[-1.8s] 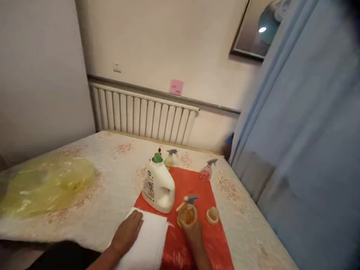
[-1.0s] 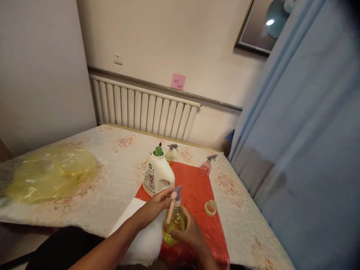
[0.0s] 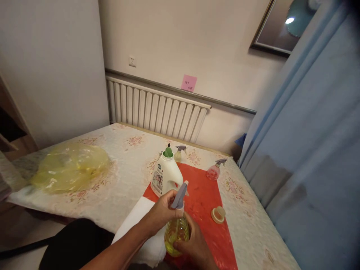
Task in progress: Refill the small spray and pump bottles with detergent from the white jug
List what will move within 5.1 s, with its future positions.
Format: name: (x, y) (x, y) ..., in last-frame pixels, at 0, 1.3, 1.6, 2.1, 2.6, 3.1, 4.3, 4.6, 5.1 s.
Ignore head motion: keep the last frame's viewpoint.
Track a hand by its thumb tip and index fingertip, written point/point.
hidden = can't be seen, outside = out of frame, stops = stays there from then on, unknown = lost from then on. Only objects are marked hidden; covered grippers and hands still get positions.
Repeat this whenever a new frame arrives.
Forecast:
yellow ribbed spray bottle: (177, 235) (174, 230) (174, 229) (175, 229) (181, 217) (191, 170) (183, 157) stops
grey spray head with pink trigger: (180, 197) (174, 179) (167, 170) (167, 172) (132, 161) (134, 174) stops
left hand: (187, 214)/(185, 200) (178, 190)/(179, 186) (171, 179)/(174, 176) (170, 180)/(173, 177) (136, 165)/(141, 162) (135, 181)/(140, 175) stops
right hand: (176, 244)/(174, 214) (171, 240)/(172, 212) (172, 240)/(173, 210) (172, 239)/(173, 211) (178, 229)/(179, 203) (188, 176)/(189, 163) (186, 164)/(183, 151) stops

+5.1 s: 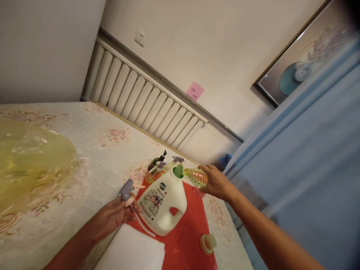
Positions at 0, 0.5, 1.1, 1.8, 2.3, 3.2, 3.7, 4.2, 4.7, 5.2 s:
yellow ribbed spray bottle: (197, 178) (197, 176) (196, 175) (196, 173) (195, 171) (193, 169) (192, 169) (193, 173) (194, 182) (198, 239)
grey spray head with pink trigger: (127, 191) (127, 191) (127, 191) (127, 190) (127, 190) (127, 191) (127, 191) (123, 193) (123, 202) (178, 183)
left hand: (127, 202)/(134, 197) (127, 201)/(134, 197) (126, 201)/(134, 196) (127, 201)/(134, 197) (126, 201)/(133, 197) (127, 201)/(133, 197) (126, 201)/(133, 197) (125, 205)/(132, 198) (131, 212)/(133, 206) (192, 191)/(186, 184)
right hand: (201, 188)/(197, 169) (201, 186)/(197, 167) (203, 183)/(197, 166) (208, 179)/(197, 164) (207, 175)/(195, 161) (206, 172)/(194, 160) (205, 173)/(193, 160) (202, 180)/(194, 165) (197, 191)/(197, 174) (195, 252)/(197, 222)

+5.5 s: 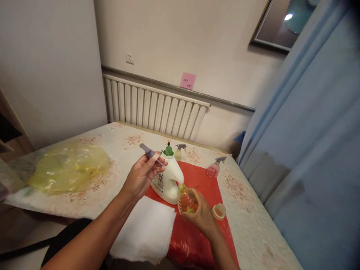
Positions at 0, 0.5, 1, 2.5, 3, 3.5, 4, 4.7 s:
yellow ribbed spray bottle: (187, 201) (180, 204) (178, 207) (176, 216) (175, 219) (175, 220) stops
grey spray head with pink trigger: (149, 152) (171, 173) (170, 176) (175, 180) (175, 182) (174, 182) (172, 187) (168, 184)
left hand: (157, 156)/(159, 154) (178, 182)/(180, 177) (177, 185)/(180, 184) (178, 190)/(179, 183) (173, 187)/(179, 190) (173, 187)/(179, 182) (174, 187)/(176, 186) (173, 191)/(177, 188)
right hand: (183, 211)/(186, 191) (176, 215)/(178, 190) (174, 219)/(176, 193) (170, 226)/(172, 198) (168, 228)/(170, 201) stops

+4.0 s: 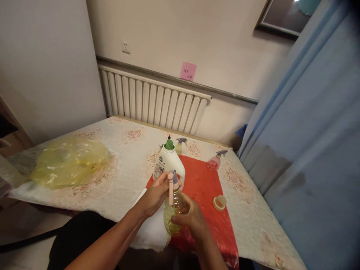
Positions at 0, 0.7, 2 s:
yellow ribbed spray bottle: (175, 214) (175, 213) (191, 198)
grey spray head with pink trigger: (173, 180) (169, 177) (194, 169)
left hand: (175, 180)/(177, 180) (174, 185)/(179, 181) (186, 186)/(189, 175)
right hand: (170, 219)/(171, 196) (170, 220)/(170, 195) (186, 209)/(188, 183)

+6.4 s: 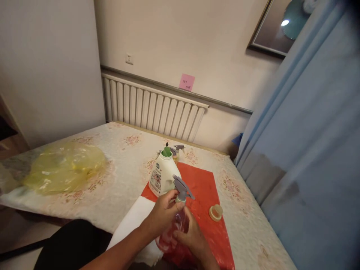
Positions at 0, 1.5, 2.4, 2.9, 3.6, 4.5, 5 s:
pink spray bottle: (173, 231) (175, 228) (174, 229) (173, 227) (173, 227) (187, 194) (184, 159)
grey spray head with green trigger: (182, 188) (181, 201) (185, 198) (180, 189) (174, 176) (131, 167) (135, 173)
left hand: (184, 202)/(184, 200) (184, 206)/(181, 181) (181, 212)/(183, 186) unknown
right hand: (170, 232)/(173, 205) (174, 233)/(176, 201) (174, 237)/(175, 203) (173, 238)/(172, 204) (173, 237)/(172, 203) (186, 200)/(186, 179) (182, 165)/(183, 151)

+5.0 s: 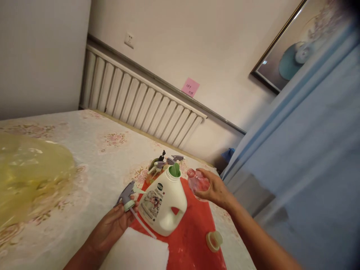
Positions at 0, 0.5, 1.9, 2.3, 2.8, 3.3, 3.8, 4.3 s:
pink spray bottle: (199, 182) (193, 174) (192, 172) (192, 172) (191, 171) (191, 170) (190, 168) (188, 167)
right hand: (197, 191)/(196, 170) (195, 184)/(191, 163) (198, 181)/(190, 163) (199, 180)/(191, 162) (200, 178)/(190, 161) (201, 176)/(190, 160) (200, 174)/(187, 158) (198, 170)/(185, 156)

